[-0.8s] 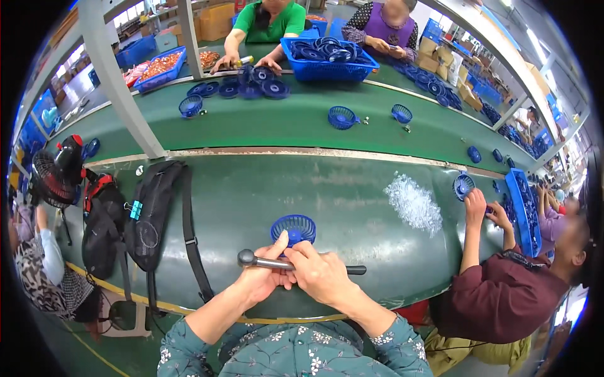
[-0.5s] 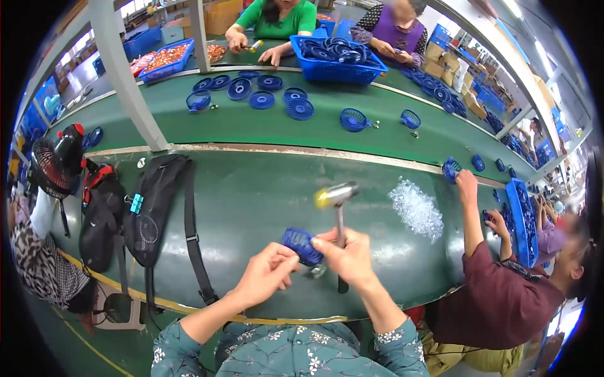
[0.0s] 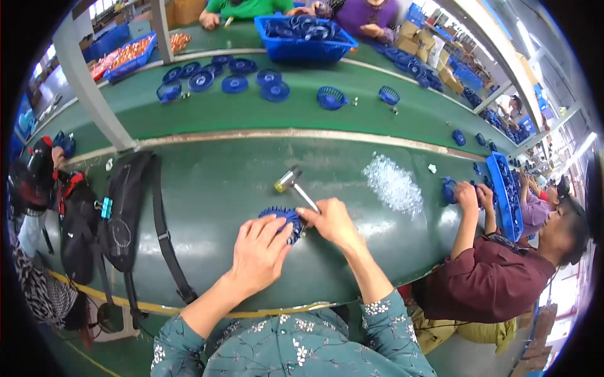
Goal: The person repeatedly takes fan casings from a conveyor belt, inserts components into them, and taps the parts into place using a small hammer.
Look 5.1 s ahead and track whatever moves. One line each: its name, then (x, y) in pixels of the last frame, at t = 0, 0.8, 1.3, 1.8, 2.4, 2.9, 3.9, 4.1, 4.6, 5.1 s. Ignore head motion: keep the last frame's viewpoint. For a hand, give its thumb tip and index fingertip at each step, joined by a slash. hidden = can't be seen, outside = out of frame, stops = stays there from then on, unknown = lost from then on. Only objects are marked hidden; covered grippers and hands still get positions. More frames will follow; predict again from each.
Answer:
small hammer with yellow tip: (308, 200) (282, 204) (314, 196) (312, 195) (361, 170) (359, 172) (329, 208) (317, 211) (315, 214) (320, 216)
blue fan casing with wired circuit board: (282, 225) (248, 204) (249, 202) (249, 208) (247, 212) (247, 212) (270, 231) (272, 235) stops
left hand: (285, 250)/(288, 228) (250, 227)/(254, 206) (253, 225)/(258, 206) (252, 229)/(253, 216) (250, 228)/(240, 207) (250, 228)/(239, 202) (276, 249)/(265, 203) (278, 254)/(267, 208) (282, 259)/(268, 211) (284, 258)/(271, 211)
right hand: (300, 211)/(310, 221) (269, 210)/(271, 209) (313, 201)/(311, 197) (314, 199)/(316, 200) (364, 174)/(365, 174) (360, 176)/(364, 176) (316, 204)/(306, 208) (305, 210)/(294, 216) (303, 213)/(291, 220) (305, 217)/(293, 221)

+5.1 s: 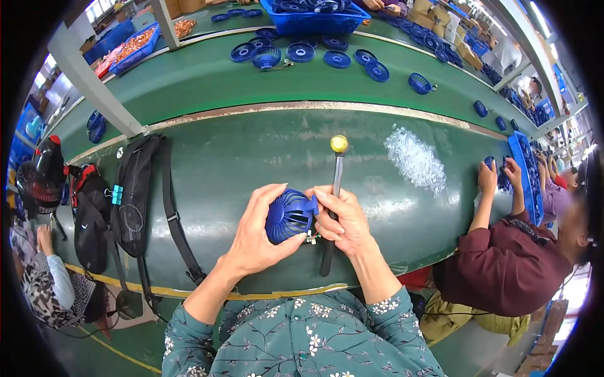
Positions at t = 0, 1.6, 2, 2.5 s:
small hammer with yellow tip: (337, 190) (323, 204) (343, 185) (336, 179)
blue fan casing with wired circuit board: (289, 216) (281, 215) (293, 204) (226, 74)
left hand: (299, 236)/(284, 186) (295, 231)/(268, 186) (290, 193)/(284, 183) (249, 136)/(240, 142)
right hand: (321, 192)/(308, 197) (308, 216)/(309, 216) (329, 192)/(326, 188) (321, 177)/(315, 184)

